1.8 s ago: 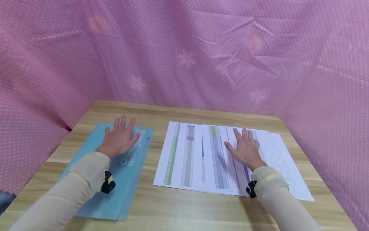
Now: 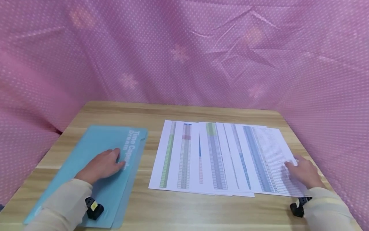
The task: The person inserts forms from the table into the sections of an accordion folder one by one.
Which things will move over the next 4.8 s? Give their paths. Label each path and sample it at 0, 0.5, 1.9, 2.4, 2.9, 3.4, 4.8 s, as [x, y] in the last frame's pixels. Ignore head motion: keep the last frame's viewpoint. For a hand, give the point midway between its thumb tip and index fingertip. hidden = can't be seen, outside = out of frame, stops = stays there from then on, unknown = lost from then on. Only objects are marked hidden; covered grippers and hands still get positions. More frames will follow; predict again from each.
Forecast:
light blue plastic folder: [99, 180] [99, 180] [99, 180] [98, 173] [99, 171] [102, 173] [99, 170]
form with blue column: [272, 159] [272, 159] [269, 162] [268, 162] [270, 161] [271, 158] [250, 149]
left hand: [121, 161] [121, 161] [125, 161] [126, 159] [125, 156] [121, 153] [108, 141]
right hand: [287, 158] [289, 164] [289, 166] [287, 167] [289, 166] [297, 157] [275, 149]

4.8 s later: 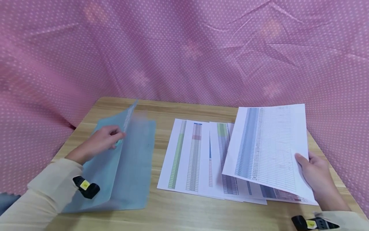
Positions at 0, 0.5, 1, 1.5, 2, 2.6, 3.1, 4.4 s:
form with blue column: [269, 149] [242, 146] [208, 147] [177, 149] [164, 152] [154, 153] [145, 156] [138, 158]
left hand: [120, 136] [121, 134] [123, 135] [126, 136] [128, 137] [129, 137] stops
right hand: [294, 150] [266, 144] [230, 141] [202, 141] [186, 143] [172, 144] [156, 146] [148, 144]

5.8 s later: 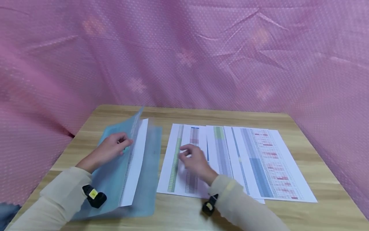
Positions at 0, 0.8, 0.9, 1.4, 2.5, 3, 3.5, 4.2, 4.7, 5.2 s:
light blue plastic folder: [115, 170] [112, 169] [111, 169] [107, 168] [108, 170] stops
form with purple-blue column and red cells: [270, 163] [270, 163] [270, 163] [270, 163] [260, 156] [262, 156] [263, 155] [252, 140] [237, 131] [224, 141]
right hand: [176, 152] [246, 157] [253, 157] [289, 166] [294, 175] [296, 172] [298, 160] [293, 151] [277, 149] [257, 154]

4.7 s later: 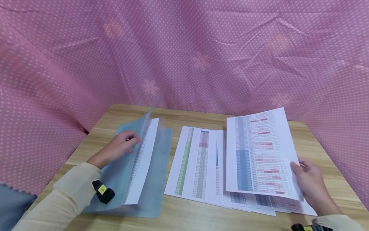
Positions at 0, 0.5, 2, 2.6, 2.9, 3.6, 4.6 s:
form with purple-blue column and red cells: [261, 156] [245, 160] [198, 173] [190, 172] [186, 170] [177, 166] [169, 170]
right hand: [290, 160] [269, 163] [220, 170] [214, 169] [209, 168] [200, 165] [191, 169]

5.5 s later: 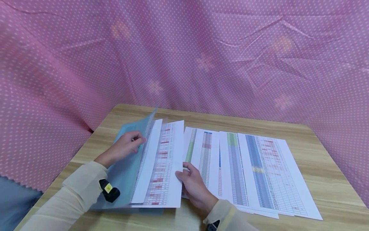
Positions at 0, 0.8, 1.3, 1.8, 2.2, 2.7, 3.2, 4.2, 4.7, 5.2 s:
form with purple-blue column and red cells: [164, 165] [160, 164] [159, 163] [157, 163] [155, 163] [151, 173] [147, 179] [154, 166] stops
right hand: [174, 166] [168, 164] [162, 163] [156, 163] [153, 163] [149, 164] [145, 165] [208, 161] [243, 159] [270, 163]

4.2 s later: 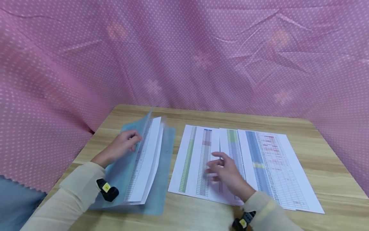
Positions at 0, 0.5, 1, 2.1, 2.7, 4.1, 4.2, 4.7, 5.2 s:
form with blue column and yellow highlight: [277, 169] [277, 169] [277, 169] [277, 169] [275, 169] [271, 152] [271, 151] [247, 157] [224, 158]
right hand: [208, 158] [243, 156] [270, 158] [289, 170] [288, 172] unknown

